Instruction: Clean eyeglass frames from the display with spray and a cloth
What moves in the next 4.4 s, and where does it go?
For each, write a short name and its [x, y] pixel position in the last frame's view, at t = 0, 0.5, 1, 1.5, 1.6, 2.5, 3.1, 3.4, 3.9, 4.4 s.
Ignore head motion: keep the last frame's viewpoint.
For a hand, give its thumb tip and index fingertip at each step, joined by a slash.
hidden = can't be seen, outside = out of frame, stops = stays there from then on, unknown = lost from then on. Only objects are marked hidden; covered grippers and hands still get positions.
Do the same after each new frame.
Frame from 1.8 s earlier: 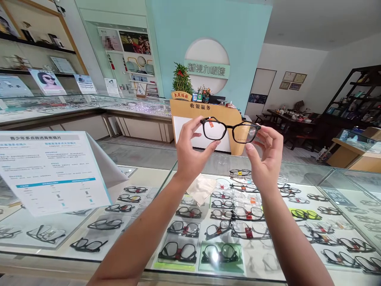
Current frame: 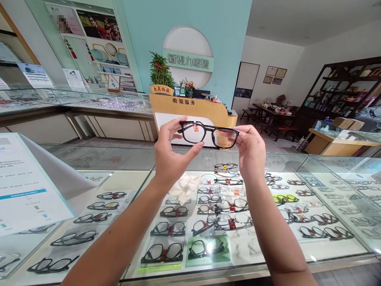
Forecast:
black-framed eyeglasses: [208, 134] [211, 146] [212, 146] [208, 138] [210, 141] hidden hidden hidden hidden hidden
brown tortoiseshell eyeglasses: hidden hidden hidden hidden hidden hidden hidden hidden [240, 151] [205, 134]
left hand: [202, 144]/[185, 119] [205, 154]/[202, 127] [208, 149]/[197, 129] [209, 142]/[203, 144] [211, 143]/[203, 146] [265, 187]/[265, 189] [262, 180]/[263, 179] [264, 179]/[264, 179] [241, 153]/[234, 155] [206, 140]/[199, 141]
right hand: [239, 134]/[236, 131] [215, 147]/[213, 148] [215, 148]/[214, 149] [204, 152]/[202, 148] [215, 156]/[215, 155] [286, 163]/[289, 163] [287, 164]/[289, 162] [288, 164]/[291, 163] [290, 160]/[292, 158] [214, 144]/[215, 148]

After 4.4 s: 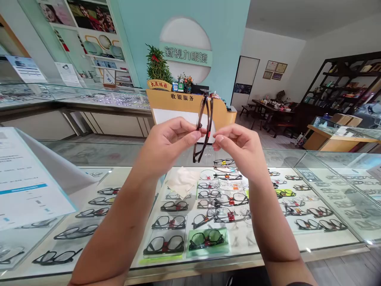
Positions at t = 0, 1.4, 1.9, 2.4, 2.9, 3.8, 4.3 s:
left hand: [205, 134]/[198, 135] [205, 127]/[201, 131] [206, 129]/[204, 132] [211, 133]/[208, 136] [204, 126]/[201, 130] [211, 133]/[206, 133] [213, 138]/[202, 131]
right hand: [213, 137]/[214, 142] [227, 126]/[228, 131] [231, 128]/[233, 123] [213, 139]/[210, 126] [213, 139]/[216, 125] [205, 145]/[204, 135] [205, 147]/[201, 141]

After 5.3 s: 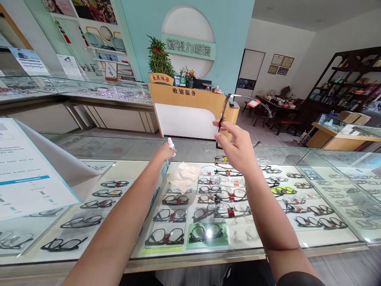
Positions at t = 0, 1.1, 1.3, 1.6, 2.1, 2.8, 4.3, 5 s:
brown tortoiseshell eyeglasses: [223, 122] [207, 132] [203, 135] [200, 136] [208, 129] stops
small white spray bottle: hidden [177, 127] [181, 128] [185, 129] [188, 130] [187, 130] hidden [174, 152]
right hand: [217, 134]/[211, 127] [206, 140]/[198, 141] [203, 144]/[193, 145] [201, 146]/[188, 146] [211, 134]/[201, 130] stops

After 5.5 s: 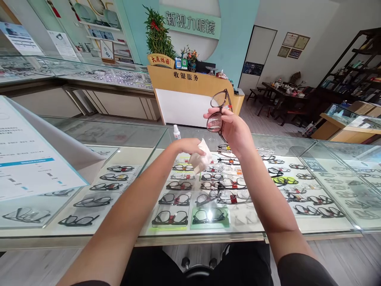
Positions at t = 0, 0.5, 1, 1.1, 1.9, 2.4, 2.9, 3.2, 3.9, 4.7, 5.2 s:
brown tortoiseshell eyeglasses: [217, 111] [218, 112] [213, 115] [212, 116] [209, 120] [207, 121] [204, 123] [204, 123] [208, 122] [205, 126] [210, 120]
cream cleaning cloth: [201, 157] [196, 118] [194, 108] [194, 107] [205, 97] hidden [191, 95] [194, 97] hidden [203, 99] hidden
left hand: [207, 157]/[202, 152] [198, 116]/[197, 109] [201, 111]/[201, 108] [201, 113]/[201, 108] [210, 107]/[200, 116] [211, 113]/[204, 118] [211, 109]/[203, 113] [201, 98]/[201, 115] [212, 117]/[210, 108] [201, 99]/[203, 114] [203, 110]/[208, 110]
right hand: [220, 116]/[210, 112] [221, 116]/[210, 113] [216, 113]/[204, 119] [215, 114]/[204, 121] [209, 121]/[199, 129] [208, 121]/[200, 129] [203, 124]/[193, 132] [204, 123]/[194, 134] [208, 120]/[199, 134] [202, 124]/[196, 140] [212, 116]/[204, 131]

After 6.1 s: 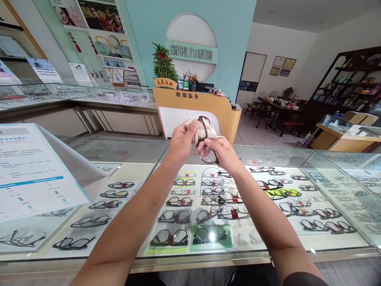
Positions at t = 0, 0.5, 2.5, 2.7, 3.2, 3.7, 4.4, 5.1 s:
brown tortoiseshell eyeglasses: [205, 141] [209, 139] [220, 126] [217, 127] [216, 127] [214, 128] [218, 126] [215, 127]
cream cleaning cloth: [201, 130] [204, 129] [207, 152] [207, 152] [207, 155] [205, 156] [210, 148] [207, 150]
left hand: [200, 119]/[202, 133] [211, 136]/[210, 127] [208, 128]/[209, 140] [211, 129]/[211, 143] [215, 131]/[213, 146] [216, 132]/[218, 147] [224, 146]/[220, 142] [215, 130]/[214, 141]
right hand: [203, 138]/[197, 156] [206, 136]/[203, 154] [225, 124]/[212, 132] [221, 125]/[208, 131] [219, 126]/[204, 127] [215, 130]/[201, 127] [219, 126]/[205, 122] [215, 127]/[201, 124]

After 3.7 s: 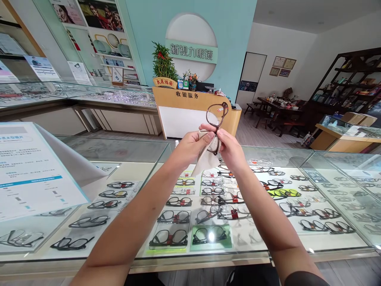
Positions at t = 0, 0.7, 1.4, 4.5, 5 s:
cream cleaning cloth: [205, 156] [210, 148] stops
left hand: [218, 132]/[218, 147] [225, 146]/[221, 142] [216, 129]/[215, 141] [217, 129]/[216, 146] [225, 148]/[224, 138]

